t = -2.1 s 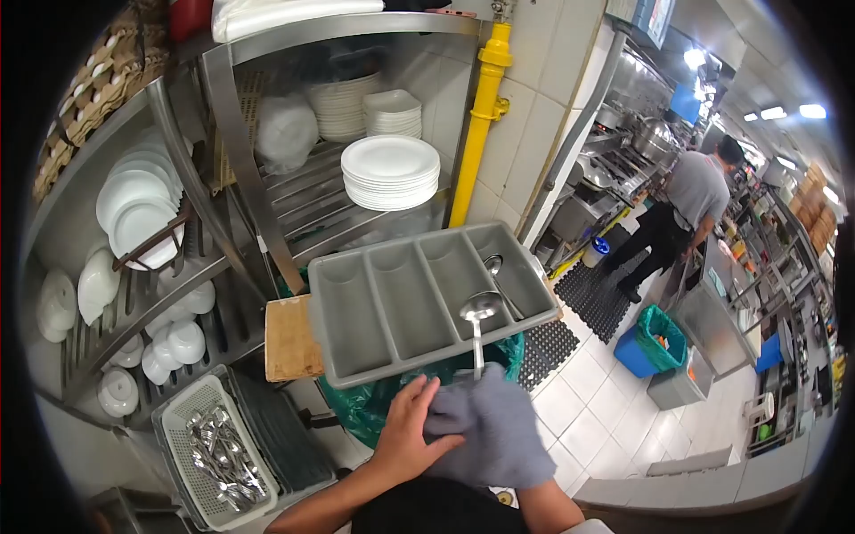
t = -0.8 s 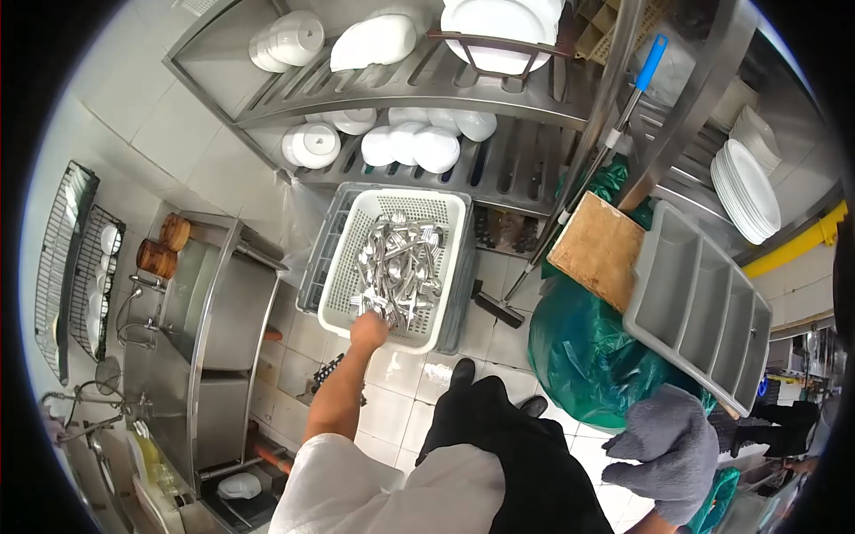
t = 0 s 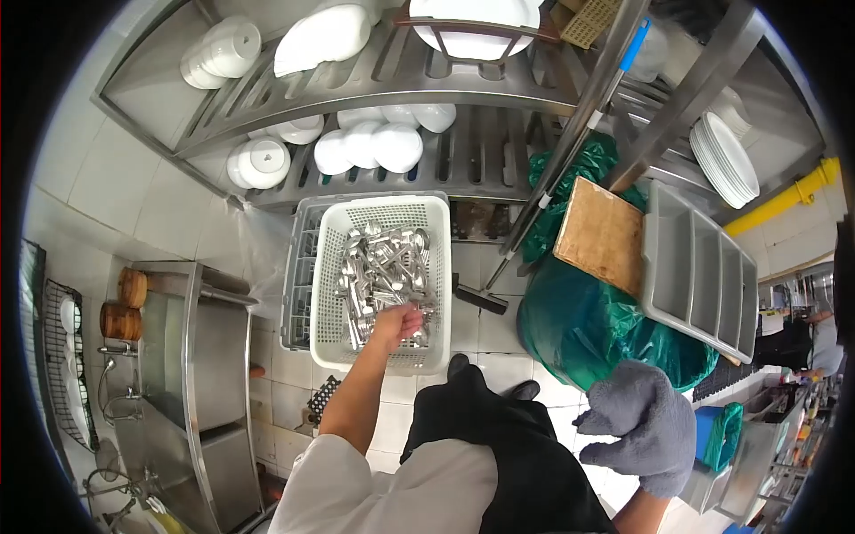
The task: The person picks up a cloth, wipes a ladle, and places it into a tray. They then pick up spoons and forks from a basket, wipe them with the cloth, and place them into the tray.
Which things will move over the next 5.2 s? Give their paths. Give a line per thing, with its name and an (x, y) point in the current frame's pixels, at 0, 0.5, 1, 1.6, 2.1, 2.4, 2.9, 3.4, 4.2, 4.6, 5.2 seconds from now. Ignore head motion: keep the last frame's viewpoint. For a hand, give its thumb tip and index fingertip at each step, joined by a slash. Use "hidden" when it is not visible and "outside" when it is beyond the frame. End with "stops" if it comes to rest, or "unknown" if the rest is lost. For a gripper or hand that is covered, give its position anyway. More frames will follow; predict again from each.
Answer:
grey cloth: (641, 425) (632, 425) (634, 430) (631, 427) (627, 417) (634, 415) (634, 415) (628, 424) (623, 419) stops
bunch of spoons and forks: hidden hidden hidden hidden hidden hidden hidden hidden (393, 276) (390, 294) (395, 294)
left hand: (408, 302)/(414, 311) (400, 297)/(399, 285) (380, 256)/(376, 259) (397, 316)/(401, 305) (392, 329)/(394, 326) (380, 336)/(379, 328) (368, 327)/(354, 328) (398, 324)/(389, 299) (395, 294)/(395, 290) (402, 318)/(392, 321) (401, 295)/(404, 285)
right hand: (606, 442)/(641, 374) (593, 444)/(626, 376) (598, 444)/(633, 385) (596, 439)/(631, 378) (593, 433)/(620, 372) (599, 430)/(626, 370) (601, 430)/(627, 371) (594, 437)/(620, 376) (591, 433)/(613, 375) stops

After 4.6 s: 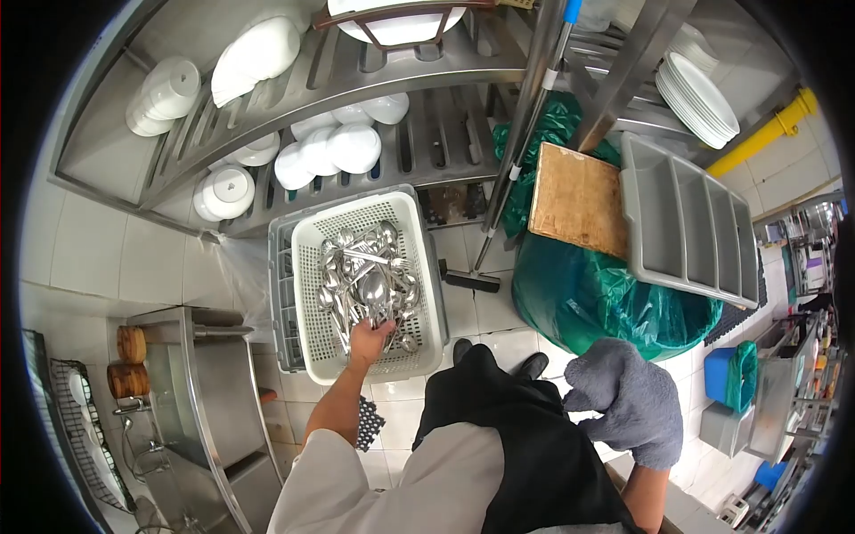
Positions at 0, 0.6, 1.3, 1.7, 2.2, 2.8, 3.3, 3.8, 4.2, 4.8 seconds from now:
grey cloth: (628, 400) (624, 398) (618, 392) (619, 403) (616, 403) (616, 398) (627, 357) (707, 351) (742, 353) (728, 359)
bunch of spoons and forks: (374, 299) (379, 298) (384, 297) (386, 298) (357, 297) (367, 310) (402, 315) (623, 339) (678, 358) (696, 356)
left hand: (390, 321)/(382, 325) (385, 297)/(386, 287) (383, 325)/(388, 317) (390, 328)/(393, 316) (366, 302)/(365, 301) (379, 326)/(381, 334) (419, 338)/(430, 341) (637, 379)/(635, 379) (683, 385)/(678, 387) (700, 383)/(694, 386)
right hand: (595, 417)/(609, 355) (592, 413)/(607, 353) (588, 411)/(597, 351) (587, 415)/(598, 362) (584, 419)/(593, 360) (586, 419)/(597, 354) (601, 372)/(603, 319) (685, 338)/(708, 283) (728, 346)/(743, 314) (721, 340)/(726, 321)

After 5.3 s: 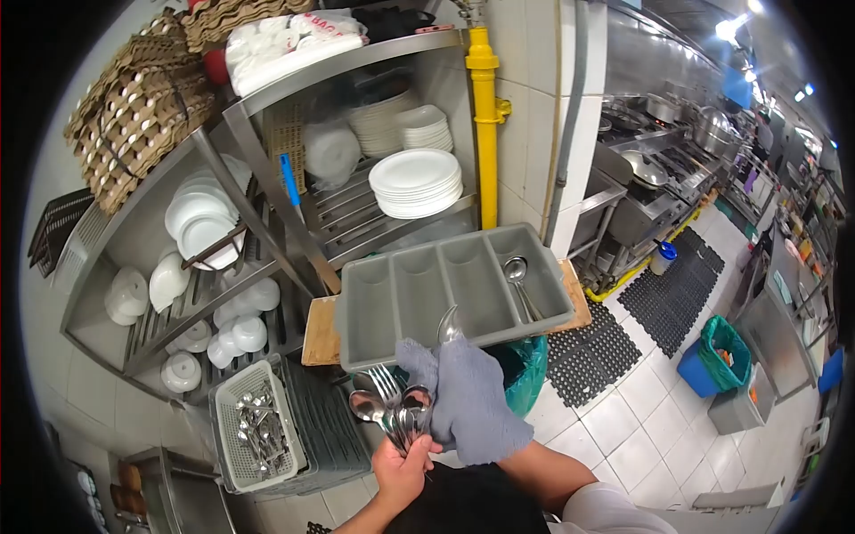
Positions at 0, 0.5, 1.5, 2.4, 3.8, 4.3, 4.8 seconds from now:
grey cloth: (470, 400) (463, 423) (456, 400) (490, 401) (444, 411) (433, 424) (460, 406)
bunch of spoons and forks: (395, 411) (389, 408) (387, 408) (360, 420) (363, 417) (360, 414) (383, 415)
steel spoon: (448, 328) (430, 326) (445, 296) stops
steel spoon: hidden hidden hidden (414, 399) (416, 382) (426, 337) (459, 327)
left hand: (425, 435)/(425, 440) (412, 434)/(414, 440) (420, 437)/(421, 435) (394, 444)/(395, 440) (400, 445)/(403, 442) (394, 436)/(396, 437) (405, 443)/(418, 441)
right hand: (437, 384)/(445, 356) (429, 418)/(434, 399) (416, 430)/(425, 425) (452, 383)/(446, 369) (408, 404)/(410, 388) (392, 441)/(394, 422) (429, 413)/(439, 383)

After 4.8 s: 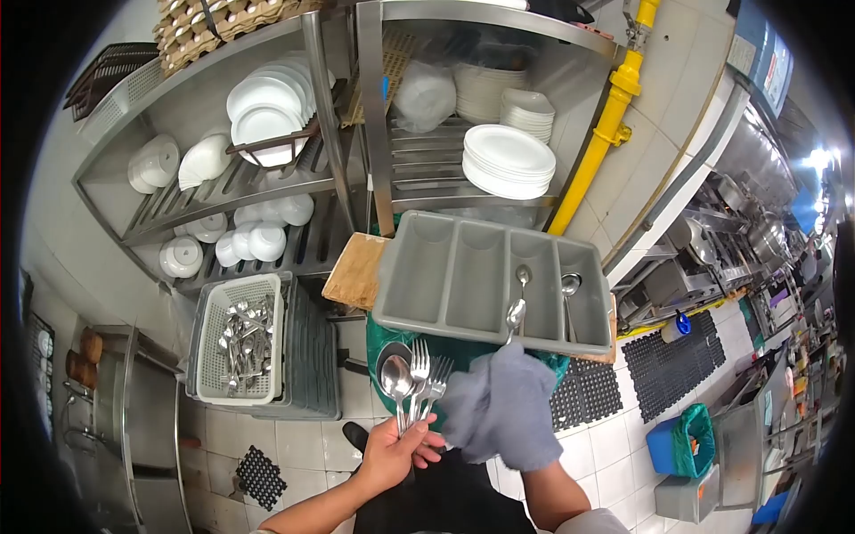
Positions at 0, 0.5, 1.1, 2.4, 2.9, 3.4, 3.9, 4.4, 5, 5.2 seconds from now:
grey cloth: (505, 405) (478, 413) (497, 372) (466, 425) (508, 406) (480, 425) (482, 400) (467, 424) stops
bunch of spoons and forks: (407, 383) (401, 375) (389, 385) (385, 397) (389, 397) (383, 395) (400, 388) (391, 384) stops
steel spoon: (514, 322) (524, 294) stops
steel fork: (436, 387) (449, 383) (443, 386) (453, 320) (485, 311) (474, 277) stops
steel fork: hidden hidden hidden hidden hidden (415, 404) (425, 381) (443, 355) (462, 326) (451, 323)
left hand: (422, 421)/(432, 421) (429, 414)/(427, 412) (407, 424)/(409, 423) (405, 429)/(411, 429) (404, 432)/(415, 432) (400, 427)/(404, 425) (423, 430)/(423, 430) (419, 424)/(422, 426) (411, 421)/(415, 423) (409, 418)/(415, 418)
right hand: (471, 402)/(493, 374) (449, 428)/(448, 412) (476, 365)/(487, 340) (423, 429)/(449, 406) (477, 405)/(495, 399) (443, 425)/(443, 401) (452, 395)/(474, 362) (436, 417)/(457, 386) (424, 397)/(438, 392) (420, 425)/(435, 401)

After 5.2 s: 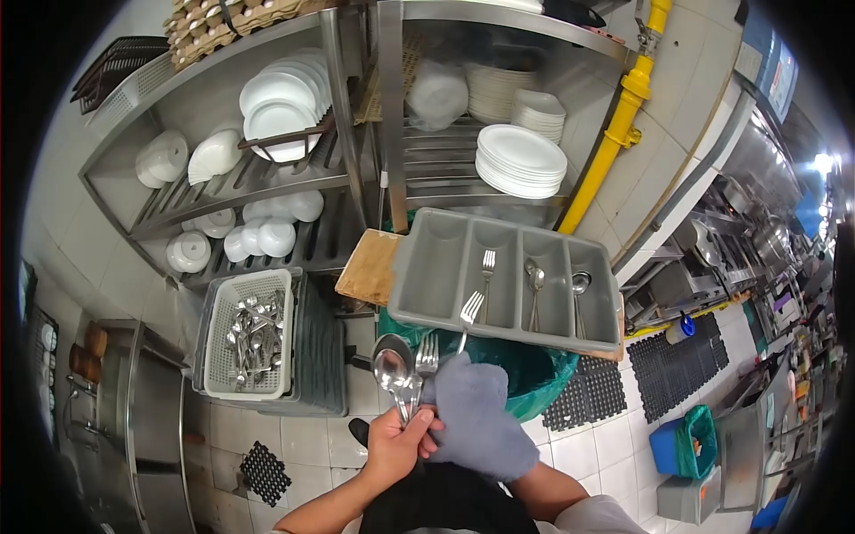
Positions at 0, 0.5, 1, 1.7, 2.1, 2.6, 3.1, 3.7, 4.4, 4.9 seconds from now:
grey cloth: (478, 417) (475, 401) (468, 394) (494, 375) (472, 390) (468, 416) (478, 394) (484, 386) (487, 381) (457, 420)
bunch of spoons and forks: (403, 376) (403, 379) (391, 375) (400, 370) (406, 372) (406, 369) (410, 369) (422, 369) (432, 392) (423, 373)
steel fork: (469, 318) (481, 276) (481, 276) (481, 276) (481, 276) (481, 276) (481, 276) hidden hidden hidden
steel fork: hidden (430, 364) (430, 401) (434, 361) (441, 334) (451, 300) (475, 277) stops
steel fork: hidden hidden hidden hidden hidden hidden (428, 374) hidden hidden (454, 317)
left hand: (425, 411)/(431, 412) (414, 405)/(427, 408) (419, 404)/(426, 411) (396, 419)/(399, 417) (427, 408)/(431, 409) (424, 399)/(427, 410) (420, 397)/(433, 399) (434, 404)/(440, 411) (435, 422)/(442, 430) (426, 406)/(435, 416)
right hand: (436, 418)/(452, 395) (441, 395)/(440, 349) (426, 385)/(434, 336) (433, 360)/(435, 320) (432, 382)/(442, 350) (434, 383)/(448, 380) (432, 387)/(446, 355) (443, 366)/(459, 331) (460, 360)/(470, 351) (422, 418)/(431, 397)

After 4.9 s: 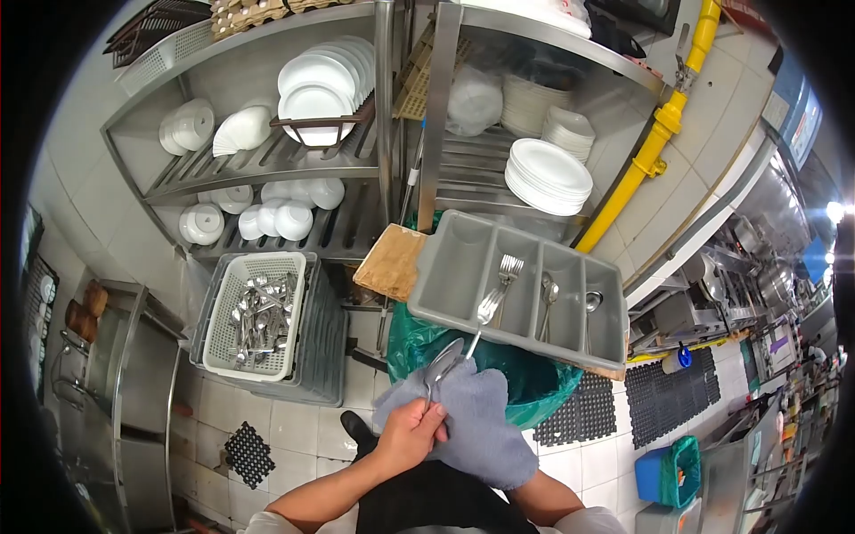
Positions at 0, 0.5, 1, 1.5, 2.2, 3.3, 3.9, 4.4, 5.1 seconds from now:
grey cloth: (470, 419) (484, 404) (488, 392) (488, 402) (489, 419) (489, 409) (477, 419) (482, 395) (440, 366)
steel fork: (484, 318) (501, 291) stops
steel spoon: hidden (439, 371) (448, 366) (442, 370) (498, 318) (550, 301) stops
large steel serving spoon: hidden (425, 372) (439, 376) (433, 366) (447, 367) (455, 393) (450, 388) (451, 415) (422, 302)
left hand: (439, 403)/(445, 414) (428, 401)/(441, 405) (447, 408)/(451, 416) (440, 401)/(445, 408) (450, 404)/(453, 414) (448, 427)/(450, 443) (439, 427)/(450, 435) (432, 448)/(434, 454) (388, 395)/(388, 398)
right hand: (436, 415)/(448, 394) (435, 390)/(449, 370) (444, 389)/(458, 365) (455, 391)/(467, 365) (454, 396)/(471, 388) (448, 406)/(468, 363) (448, 410)/(469, 371) (431, 394)/(451, 352) (409, 373)/(416, 340)

